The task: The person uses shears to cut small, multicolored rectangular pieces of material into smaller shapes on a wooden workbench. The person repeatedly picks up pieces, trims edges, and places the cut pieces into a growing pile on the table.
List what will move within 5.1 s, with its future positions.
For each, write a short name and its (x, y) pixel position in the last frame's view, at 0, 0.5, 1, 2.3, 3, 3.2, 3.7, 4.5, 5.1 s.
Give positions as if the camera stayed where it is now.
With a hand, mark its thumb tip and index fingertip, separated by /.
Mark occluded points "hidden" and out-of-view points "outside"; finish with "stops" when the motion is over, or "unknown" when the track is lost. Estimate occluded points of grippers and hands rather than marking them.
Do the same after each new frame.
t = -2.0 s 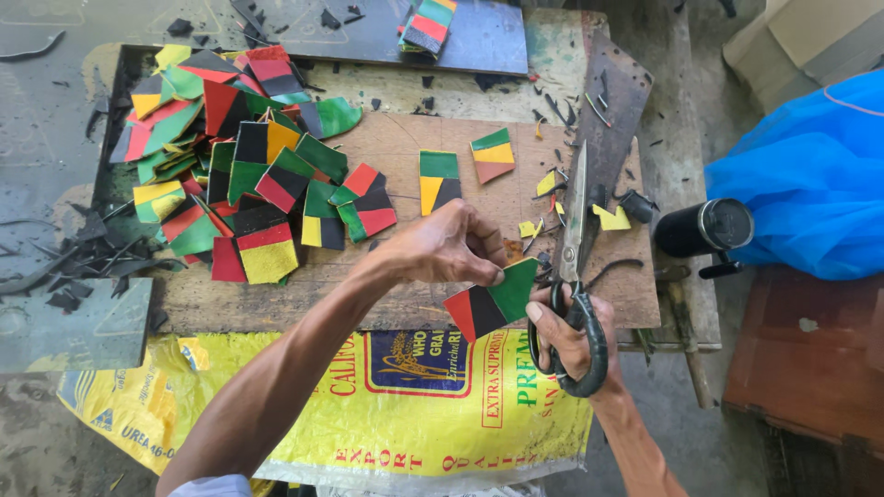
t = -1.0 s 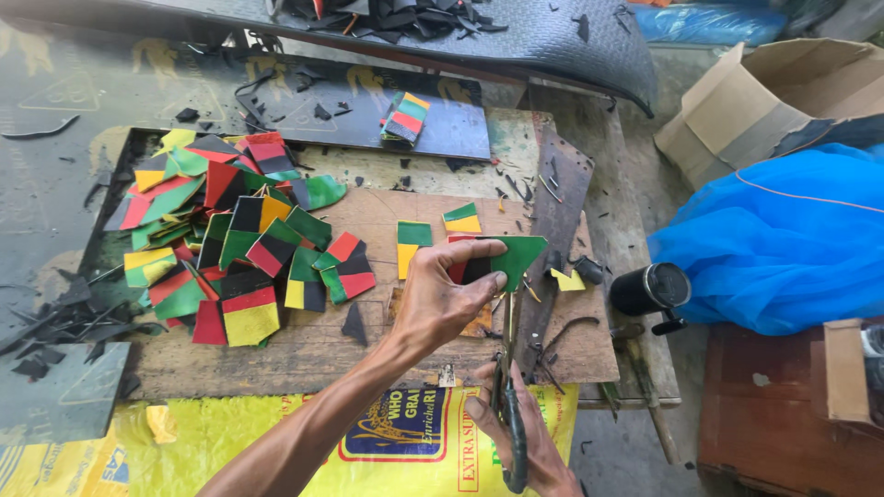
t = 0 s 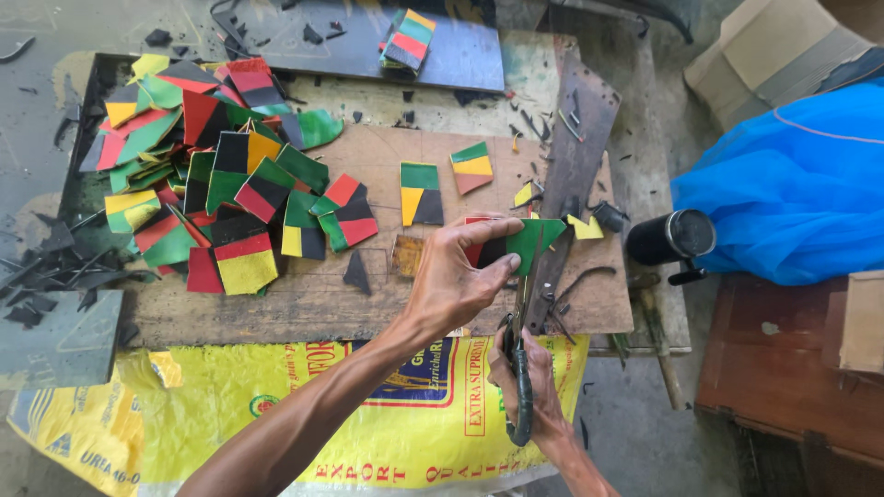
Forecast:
black-handled shears: (518, 329) (516, 334) (512, 337) (520, 342) (514, 350) (512, 351) (517, 355) (502, 349) (488, 354)
red, black and green striped piece: (508, 243) (507, 249) (507, 252) (447, 267) (449, 268) (449, 252) (473, 172) stops
green, yellow and black piece: (421, 193) (421, 193) (421, 193) (421, 193) (421, 193) (421, 193) (421, 193) (445, 274) (442, 271)
left hand: (513, 261)/(517, 223) (514, 268)/(516, 233) (514, 273)/(518, 238) (440, 253)/(436, 238) (440, 253)/(431, 245) (441, 232)/(439, 226) (443, 182)/(427, 152) (438, 252)/(429, 238) (432, 247)/(418, 227)
right hand: (490, 347)/(496, 349) (494, 358)/(495, 363) (491, 356)/(500, 375) (501, 351)/(508, 379) (498, 361)/(510, 390) (498, 362)/(510, 390) (504, 372)/(513, 393) (483, 359)/(499, 386) (473, 368)/(490, 394)

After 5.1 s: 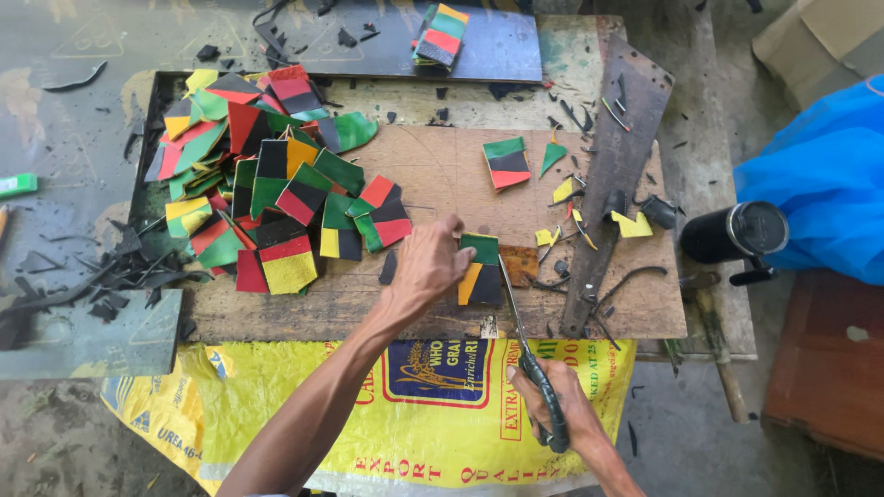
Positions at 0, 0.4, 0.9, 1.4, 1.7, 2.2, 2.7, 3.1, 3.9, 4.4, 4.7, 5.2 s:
left hand: (469, 244)/(455, 224) (445, 253)/(444, 218) (472, 316)/(460, 223) (474, 256)/(476, 225) (473, 232)/(474, 204) (478, 231)/(477, 206) (476, 229)/(476, 206) (477, 229)/(477, 205) (476, 230)/(479, 214) (476, 229)/(478, 215) (472, 226)/(476, 210) (469, 237)/(474, 208)
right hand: (511, 368)/(528, 396) (512, 373)/(532, 401) (520, 378)/(536, 406) (521, 379)/(538, 410) stops

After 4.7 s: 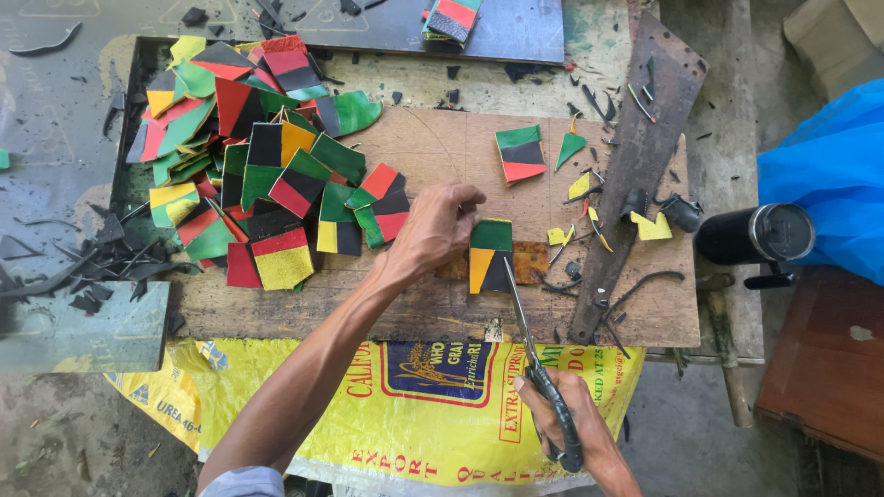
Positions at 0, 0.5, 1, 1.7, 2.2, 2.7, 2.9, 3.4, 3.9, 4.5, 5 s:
black-handled shears: (533, 363) (533, 362) (534, 362) (563, 351) (588, 304) (548, 339) (547, 343) (534, 352) (588, 309) (630, 278) (612, 297)
green, yellow and black piece: (490, 257) (492, 256) (493, 255) (516, 224) (503, 259) (487, 247) (487, 249) (488, 248) (497, 263) (541, 283) (537, 246)
left hand: (478, 215)/(483, 197) (475, 225)/(481, 194) (476, 228)/(498, 202) (479, 220)/(493, 189) (486, 235)/(507, 217) (468, 232)/(489, 209) (468, 231)/(488, 209) (455, 222)/(467, 186) (469, 240)/(487, 198) (537, 274)/(540, 244) (541, 261)/(545, 233)
right hand: (518, 379)/(538, 409) (517, 379)/(537, 409) (516, 378)/(538, 408) (529, 374)/(537, 383) (551, 327)/(553, 332) (523, 360)/(550, 383) (521, 363)/(545, 384) (515, 371)/(544, 393) (554, 337)/(556, 345) (578, 297)/(578, 301) (565, 317)/(562, 320)

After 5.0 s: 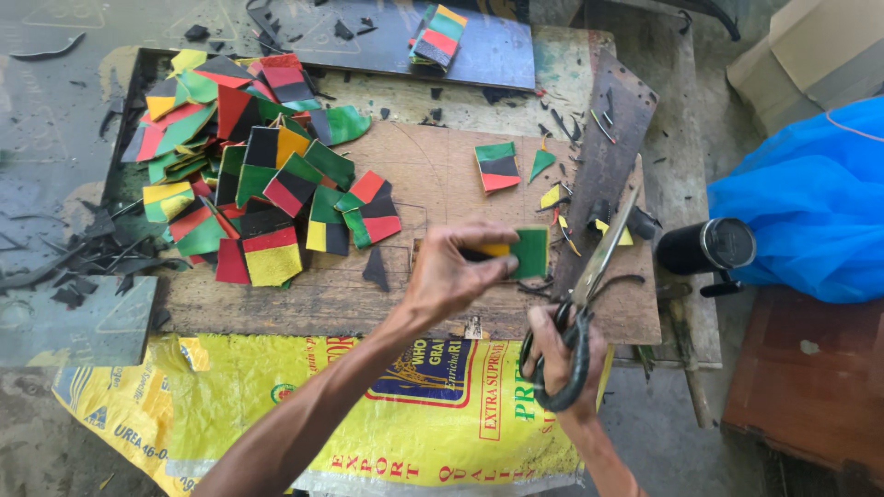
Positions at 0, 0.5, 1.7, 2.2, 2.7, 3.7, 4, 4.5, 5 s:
black-handled shears: (579, 301) (522, 335) (522, 340) (523, 341) (521, 347) (527, 344) (527, 336) (527, 339) (524, 343)
green, yellow and black piece: (511, 254) (514, 232) (514, 254) (512, 254) (511, 262) (518, 254) (516, 273) (513, 280) (509, 284)
left hand: (515, 266)/(518, 241) (517, 245)/(522, 212) (517, 267)/(525, 230) (515, 268)/(521, 230) (516, 274)/(522, 238) (523, 268)/(530, 232) (520, 287)/(529, 249) (519, 295)/(527, 258) (519, 297)/(525, 262)
right hand: (538, 320)/(535, 324) (482, 357)/(498, 341) (499, 359)/(504, 363) (501, 362)/(504, 365) (503, 364)/(511, 382) (504, 354)/(509, 372) (498, 351)/(510, 362) (507, 360)/(508, 363) (507, 363)/(508, 371)

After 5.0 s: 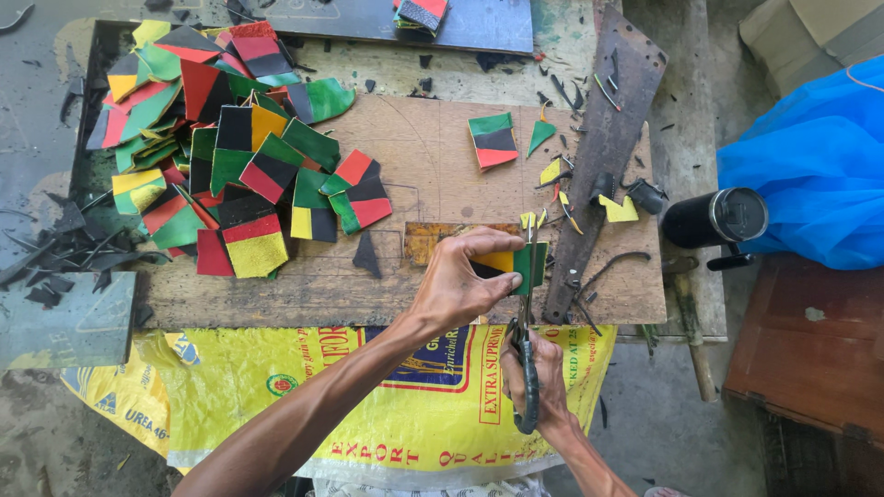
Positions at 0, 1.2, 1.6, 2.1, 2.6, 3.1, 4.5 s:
black-handled shears: (522, 326) (506, 343) (502, 346) (505, 345) (517, 337) (518, 331) (525, 334)
green, yellow and black piece: (506, 266) (457, 248) (457, 250) (458, 250) (462, 249) (462, 250) (518, 240)
left hand: (516, 281)/(522, 244) (443, 224)/(443, 213) (443, 228)/(444, 217) (430, 209)/(434, 195) (458, 239)/(453, 222) (456, 237)/(450, 224) (533, 248)/(518, 218)
right hand: (505, 347)/(506, 354) (495, 363)/(507, 385) (490, 367)/(507, 388) (493, 366)/(512, 391) (504, 355)/(513, 386) (504, 348)/(517, 377) (500, 341)/(500, 352)

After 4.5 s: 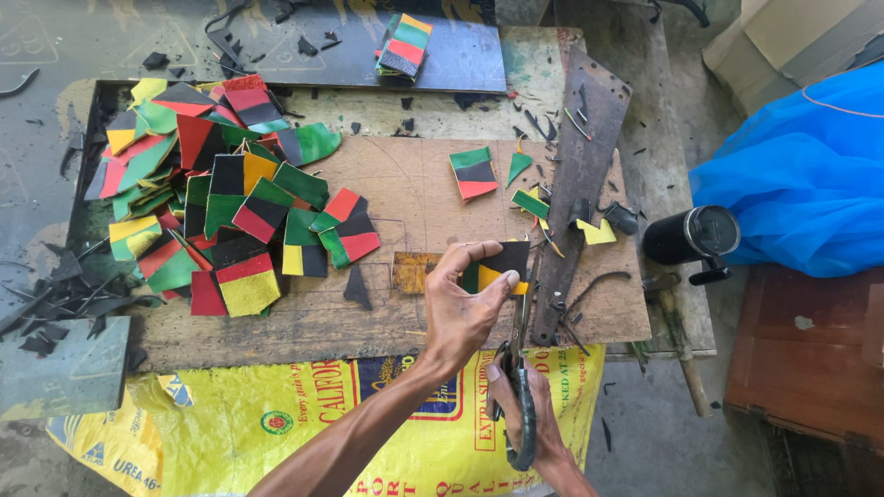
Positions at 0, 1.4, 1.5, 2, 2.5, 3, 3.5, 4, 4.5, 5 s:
black-handled shears: (515, 359) (499, 360) (498, 361) (494, 368) (519, 359) (515, 355) (516, 343) (510, 348) (507, 354) (501, 356)
green, yellow and black piece: (499, 268) (446, 273) (446, 273) (452, 273) (499, 168) (497, 178) (483, 167) (436, 194) stops
red and black piece with green end: (337, 211) (337, 211) (337, 211) (337, 211) (337, 211) (337, 211) (337, 211) (337, 211) (328, 174) (442, 268)
left hand: (513, 274)/(498, 247) (440, 262)/(437, 243) (440, 265)/(436, 248) (447, 279)/(436, 243) (480, 172)/(470, 151) (481, 186)/(478, 163) (472, 164)/(482, 144) (357, 177)/(357, 163) (319, 168)/(310, 141) (433, 269)/(440, 239)
right hand: (491, 367)/(492, 378) (483, 376)/(496, 406) (482, 376)/(495, 407) (479, 385)/(498, 411) (501, 371)/(515, 393) (500, 370)/(517, 393) (500, 362)/(512, 386) (492, 361)/(508, 390) (488, 370)/(503, 396) (483, 372)/(503, 400)

